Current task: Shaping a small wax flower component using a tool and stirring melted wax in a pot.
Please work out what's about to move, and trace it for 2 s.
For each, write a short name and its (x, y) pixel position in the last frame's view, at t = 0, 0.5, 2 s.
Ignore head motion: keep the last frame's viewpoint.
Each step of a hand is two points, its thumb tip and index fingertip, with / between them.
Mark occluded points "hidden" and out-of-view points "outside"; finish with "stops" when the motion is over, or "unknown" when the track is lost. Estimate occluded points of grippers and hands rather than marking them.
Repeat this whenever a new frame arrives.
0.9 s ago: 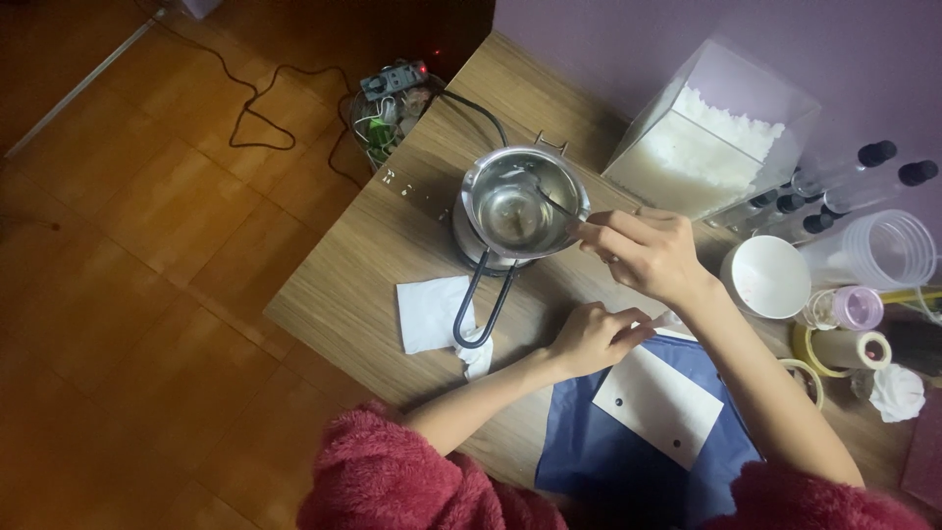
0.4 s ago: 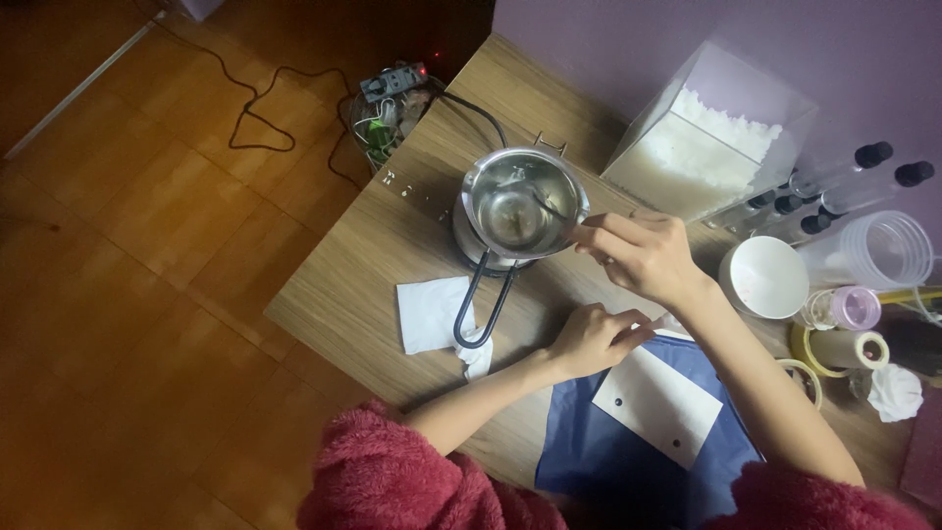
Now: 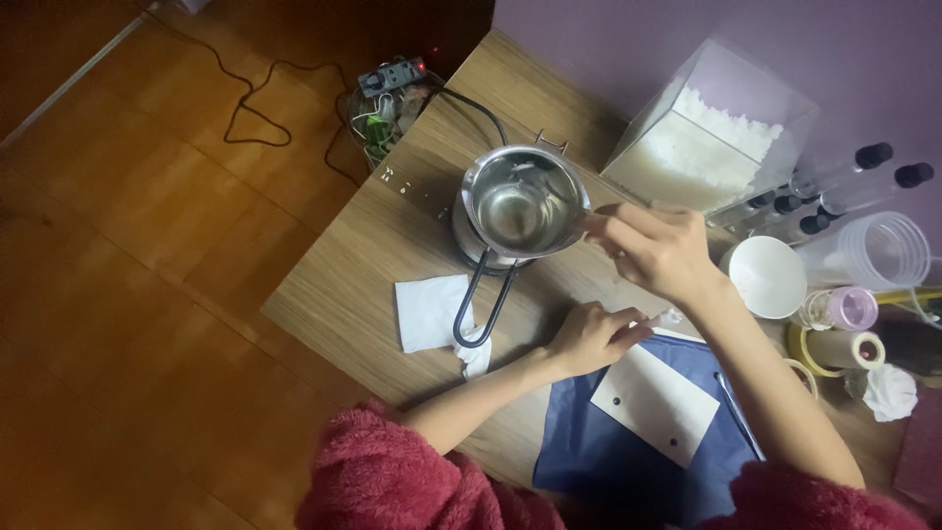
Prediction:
right hand: (590, 230)/(595, 235) (593, 219)/(602, 227) (470, 329)/(437, 319)

